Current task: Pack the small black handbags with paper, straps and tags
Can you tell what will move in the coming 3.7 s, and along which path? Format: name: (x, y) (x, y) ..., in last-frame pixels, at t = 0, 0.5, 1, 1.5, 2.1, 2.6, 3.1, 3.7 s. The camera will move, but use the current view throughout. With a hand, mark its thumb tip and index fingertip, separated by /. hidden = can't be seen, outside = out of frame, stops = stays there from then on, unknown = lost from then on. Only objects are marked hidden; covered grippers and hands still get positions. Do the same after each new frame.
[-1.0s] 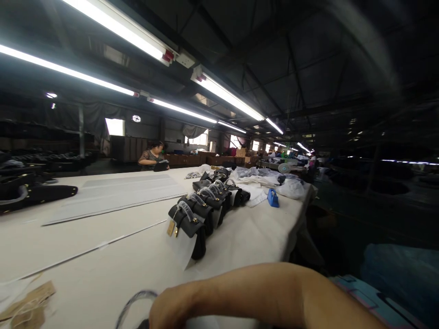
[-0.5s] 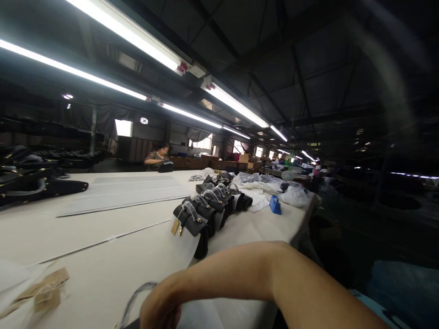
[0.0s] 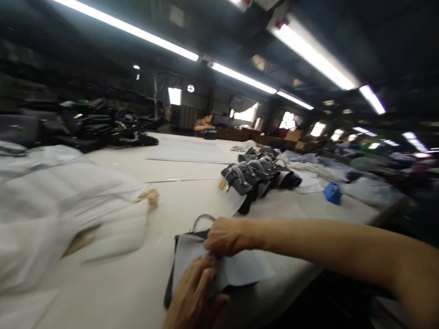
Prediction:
black handbag with wrapped handle: (202, 267) (213, 259) (212, 261) (215, 257) (212, 256) (209, 256) (210, 249) (212, 229)
white protective paper sheet: (223, 265) (215, 269) (222, 274) (218, 273) (208, 269) (205, 265) (209, 259) (212, 250)
right hand: (215, 255)/(218, 255) (230, 248)/(223, 235) (210, 235)/(206, 235) (202, 235)/(198, 239) (199, 237)/(198, 240) (220, 249)/(212, 223) (236, 234)/(231, 226) (246, 227)/(238, 205)

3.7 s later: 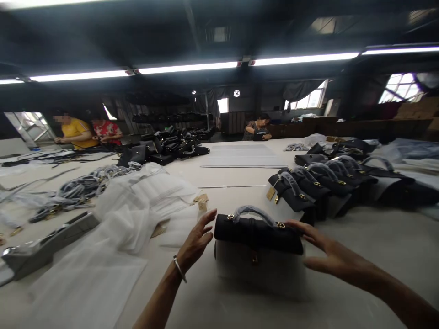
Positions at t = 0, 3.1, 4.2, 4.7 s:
white protective paper sheet: (257, 267) (235, 275) stops
brown hang tag with string: hidden (179, 261) (243, 288) (264, 291)
left hand: (216, 231)/(217, 212) (175, 231)/(173, 229) (232, 310)/(239, 312) (247, 304)/(251, 306)
right hand: (303, 253)/(291, 221) (231, 304)/(223, 268) (257, 281)/(245, 276) (266, 267)/(268, 281)

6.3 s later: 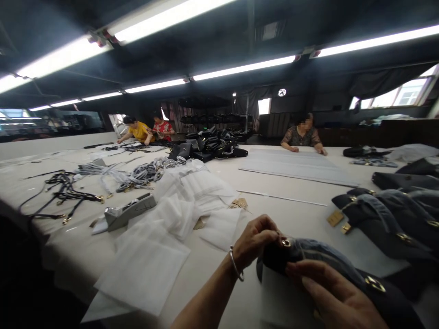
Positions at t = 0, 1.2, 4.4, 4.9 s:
black handbag with wrapped handle: (329, 281) (335, 287) (345, 231) (343, 230)
white protective paper sheet: (288, 302) (288, 302) (340, 247) (319, 233)
brown hang tag with string: (292, 260) (300, 275) (315, 221) (300, 204)
left hand: (278, 238)/(277, 236) (265, 221)/(264, 222) (290, 220)/(285, 199) (269, 247)/(274, 236)

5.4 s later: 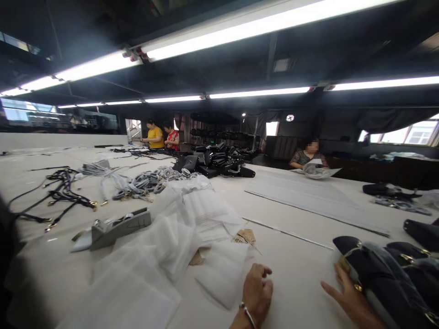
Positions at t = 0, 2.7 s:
right hand: (327, 278)/(336, 263) (303, 265)/(301, 260)

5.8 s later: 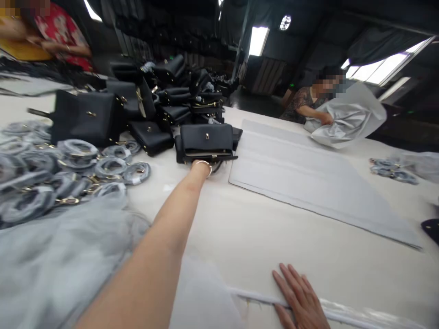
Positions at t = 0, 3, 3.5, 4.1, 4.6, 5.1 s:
left hand: (215, 173)/(214, 170) outside unknown

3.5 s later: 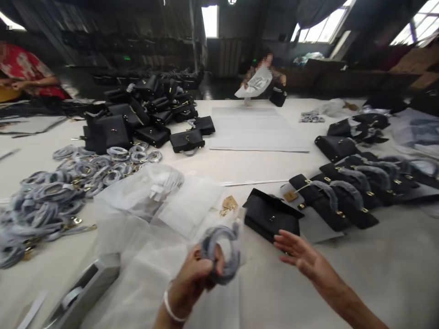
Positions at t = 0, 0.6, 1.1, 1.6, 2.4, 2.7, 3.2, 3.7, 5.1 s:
black handbag with gold clasp: (272, 218) (280, 221) (287, 232) (282, 252) (280, 254) (281, 257) (285, 259) (283, 249) (282, 260)
coiled plastic-wrapped strap: (221, 253) (289, 290) (292, 309) (292, 309) (292, 309) (292, 309) (286, 306) (291, 278) hidden
left hand: (210, 269)/(217, 270) (274, 214)/(272, 203) (272, 242)/(273, 245) (257, 268)/(259, 266) (250, 248)/(253, 248) (249, 244)/(250, 245) (272, 256)/(271, 244) (271, 267)/(267, 256) (261, 261)/(262, 263)
right hand: (298, 254)/(284, 235) (303, 289)/(295, 274) (291, 225)/(280, 217) unknown

